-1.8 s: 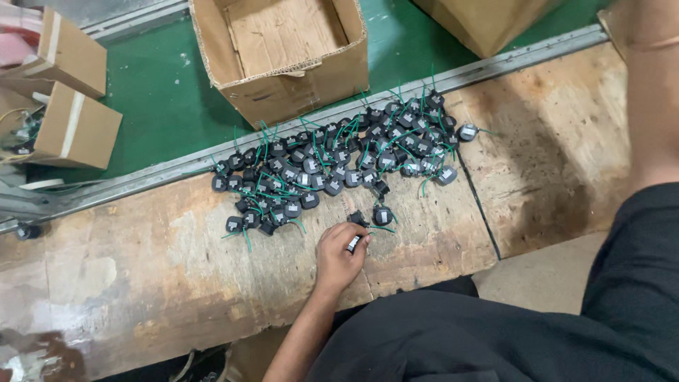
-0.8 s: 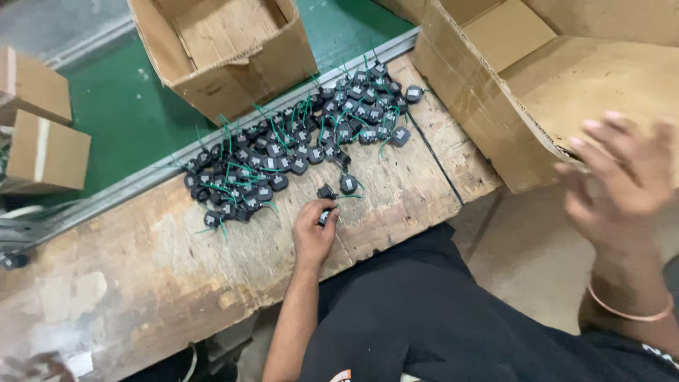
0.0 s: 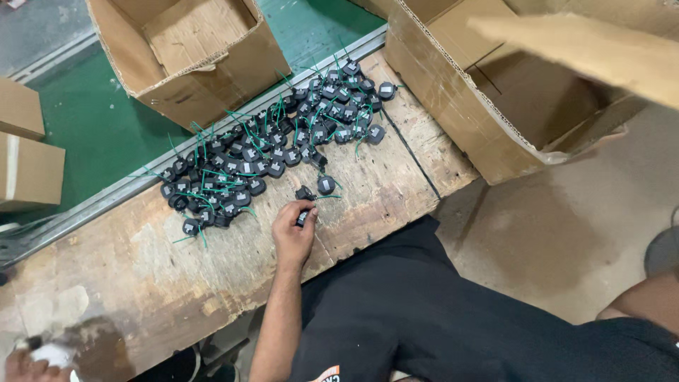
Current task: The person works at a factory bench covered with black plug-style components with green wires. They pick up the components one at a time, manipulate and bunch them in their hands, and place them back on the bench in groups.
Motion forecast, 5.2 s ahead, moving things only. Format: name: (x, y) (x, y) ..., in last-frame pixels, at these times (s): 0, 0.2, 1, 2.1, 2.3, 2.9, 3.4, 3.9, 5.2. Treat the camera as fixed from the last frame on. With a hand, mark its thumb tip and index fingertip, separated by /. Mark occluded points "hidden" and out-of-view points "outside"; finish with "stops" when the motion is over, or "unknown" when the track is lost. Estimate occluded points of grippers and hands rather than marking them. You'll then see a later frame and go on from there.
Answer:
large open cardboard box: (509, 85) (509, 85) (509, 85) (474, 71) (446, 67) stops
flat cardboard sheet: (589, 53) (623, 54) (537, 46) (481, 47) stops
black component with green wire: (303, 218) (302, 217) (299, 217) (273, 214) (267, 222) (296, 221) (290, 235) hidden hidden
black component with green wire: (304, 194) (304, 194) (304, 194) (304, 194) (304, 194) (304, 194) (307, 187) (338, 209) (344, 213)
black component with green wire: (326, 185) (326, 185) (326, 185) (326, 185) (326, 185) (326, 185) (326, 185) (326, 185) (308, 184)
left hand: (315, 210)/(310, 206) (314, 209)/(309, 206) (312, 210)/(308, 206) (281, 208)/(276, 202) (278, 215)/(273, 214) (308, 226)/(297, 221) (282, 208)/(276, 194) (309, 215)/(291, 205) (283, 199)/(274, 184)
right hand: (629, 126)/(610, 109) (618, 105)/(594, 94) (585, 97)/(555, 80) (482, 139)/(482, 111) (397, 196)/(390, 178) (309, 236)/(307, 219) (308, 238)/(295, 222) (309, 228)/(303, 211) (305, 229)/(294, 211)

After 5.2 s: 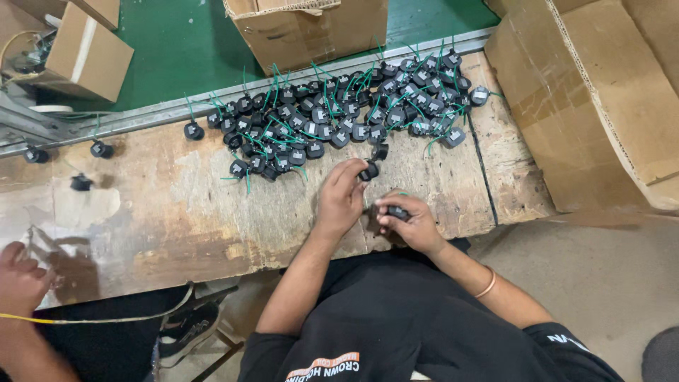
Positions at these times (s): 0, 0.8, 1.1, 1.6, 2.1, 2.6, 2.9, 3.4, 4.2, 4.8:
black component with green wire: (398, 213) hidden hidden hidden (652, 71) stops
black component with green wire: (368, 171) (388, 223) (383, 227) (418, 233) (500, 178) (605, 107) stops
black component with green wire: (380, 152) (380, 152) (380, 152) (377, 152) (365, 173) (398, 187) (379, 202) (384, 200) (387, 208) hidden
black component with green wire: hidden hidden hidden hidden hidden hidden hidden (354, 133) (372, 175) (383, 203)
left hand: (364, 184)/(364, 166) (379, 230)/(380, 220) (380, 217)/(373, 214) (380, 187)/(378, 153) (371, 179)/(368, 164) (366, 184)/(365, 182) (374, 185)/(373, 180) (375, 196)/(376, 189) (371, 154)/(358, 116) (380, 194)/(376, 186)
right hand: (377, 223)/(372, 200) (373, 237)/(376, 215) (373, 239)/(379, 217) (398, 236)/(411, 227) (504, 136)/(538, 114) (383, 199)/(379, 169) (377, 213)/(373, 189) (379, 208)/(382, 191) (376, 213)/(379, 193) (376, 214)/(378, 192)

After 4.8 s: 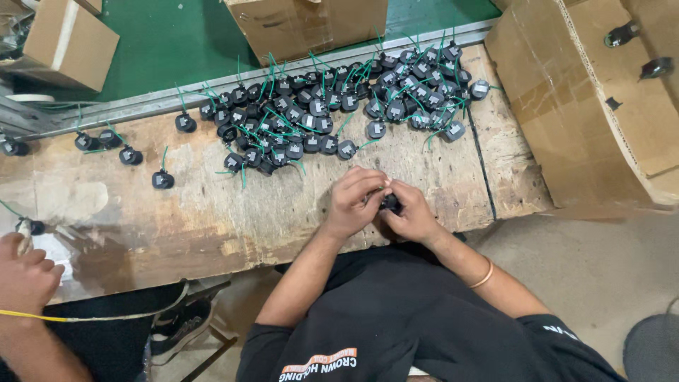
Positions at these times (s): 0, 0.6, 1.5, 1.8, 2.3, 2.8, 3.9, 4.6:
black component with green wire: (389, 201) (384, 206) (387, 196) (389, 206) (403, 199) (401, 204) (422, 199) (412, 199)
black component with green wire: (347, 150) (347, 150) (347, 150) (347, 150) (347, 179) (369, 192) (392, 188) (395, 183)
black component with green wire: (324, 124) (324, 124) (324, 124) (324, 124) (324, 124) (324, 124) (324, 124) (380, 197)
left hand: (386, 191)/(383, 183) (382, 201)/(378, 183) (381, 202)/(377, 191) (376, 181)/(365, 170) (369, 175)/(365, 165) (385, 192)/(372, 183) (345, 159)/(325, 145) (373, 178)/(383, 173)
right hand: (379, 211)/(381, 189) (374, 214)/(376, 199) (376, 210)/(378, 192) (371, 213)/(382, 198) (377, 203)/(384, 175) (380, 207)/(383, 183) (394, 196)/(399, 179) (395, 205)/(395, 175)

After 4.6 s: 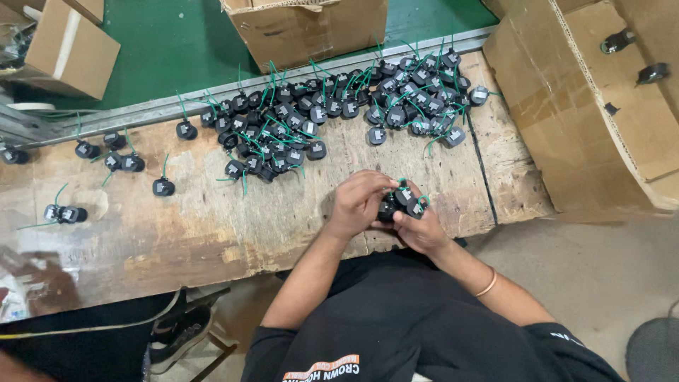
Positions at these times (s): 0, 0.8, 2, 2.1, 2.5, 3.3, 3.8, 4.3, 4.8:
black component with green wire: (416, 208) (434, 206) hidden hidden hidden hidden hidden hidden hidden
black component with green wire: (387, 209) (390, 226) hidden hidden hidden hidden hidden hidden hidden
black component with green wire: (377, 136) (377, 136) (377, 136) (378, 139) (395, 179) (399, 207) (377, 224) (393, 215) (409, 205)
black component with green wire: hidden hidden hidden hidden hidden (271, 169) (272, 164) (374, 210) (377, 216)
left hand: (377, 186)/(386, 182) (376, 199)/(362, 191) (377, 167)/(365, 138) (390, 160)/(378, 134) (399, 189)/(396, 172) (398, 203)/(385, 195) (281, 175)/(280, 166) (365, 201)/(370, 198) (374, 207)/(370, 204)
right hand: (399, 213)/(398, 183) (415, 216)/(410, 193) (526, 203)/(517, 182) (457, 235)/(447, 220) (390, 205)/(399, 167) (385, 216)/(385, 203) (364, 227)/(358, 212) (365, 221)/(363, 197) (362, 226)/(366, 204)

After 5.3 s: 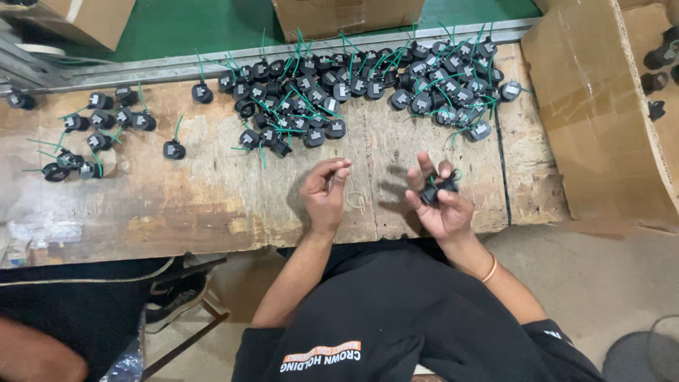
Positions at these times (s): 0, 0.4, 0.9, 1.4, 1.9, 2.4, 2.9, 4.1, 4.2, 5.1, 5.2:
black component with green wire: (447, 188) (466, 202) (468, 223) (457, 218) (430, 208) (605, 171) hidden hidden hidden hidden hidden
black component with green wire: (431, 195) (445, 209) (446, 223) (436, 217) (412, 208) (579, 159) hidden hidden hidden hidden hidden
black component with green wire: (335, 128) (335, 128) (335, 128) (335, 128) (335, 128) (335, 128) (335, 128) (342, 164) (346, 163) (384, 194) (387, 191)
left hand: (350, 171)/(348, 168) (374, 182)/(373, 178) (382, 191)/(379, 183) (385, 218)/(382, 194) (397, 208)/(397, 201) (337, 176)/(331, 167) (349, 161)/(330, 134) (335, 151)/(329, 139) (338, 152)/(333, 142) (371, 189)/(375, 178) (374, 192)/(376, 182)
right hand: (437, 195)/(443, 178) (452, 225)/(465, 173) (447, 242)/(464, 180) (437, 237)/(456, 171) (413, 225)/(419, 162) (554, 162)/(584, 131) (512, 132)/(533, 105) (427, 233)/(431, 193) (424, 235)/(427, 195) (382, 205)/(382, 183) (383, 202)/(384, 182)

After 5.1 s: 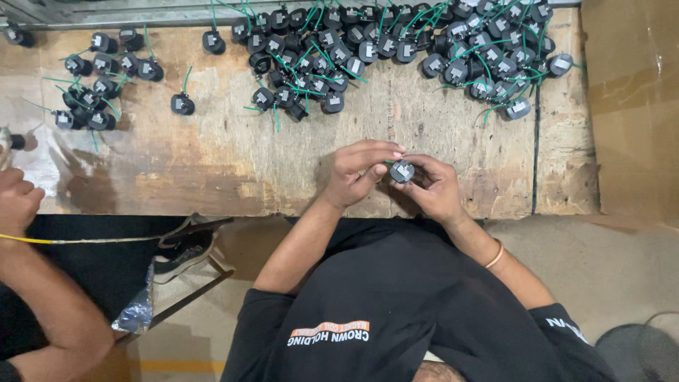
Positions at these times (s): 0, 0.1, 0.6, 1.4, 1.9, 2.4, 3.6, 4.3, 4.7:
black component with green wire: (332, 102) (332, 102) (332, 102) (404, 175) (411, 177) (408, 179) (416, 177) hidden hidden
black component with green wire: (318, 85) (318, 85) (318, 85) (318, 85) (318, 85) (318, 85) (342, 134) (403, 186) (412, 192)
left hand: (390, 167)/(396, 156) (393, 171)/(397, 160) (376, 145)/(372, 139) (396, 162)/(396, 153) (391, 174)/(400, 165) (400, 166)/(397, 157) (343, 131)/(347, 123) (402, 174)/(387, 159) (333, 92)/(335, 79)
right hand: (399, 184)/(401, 161) (399, 181)/(403, 159) (398, 180)/(414, 159) (394, 183)/(399, 158) (393, 188)/(408, 171) (393, 193)/(401, 160) (396, 191)/(398, 162) (393, 193)/(402, 173) (389, 196)/(406, 183)

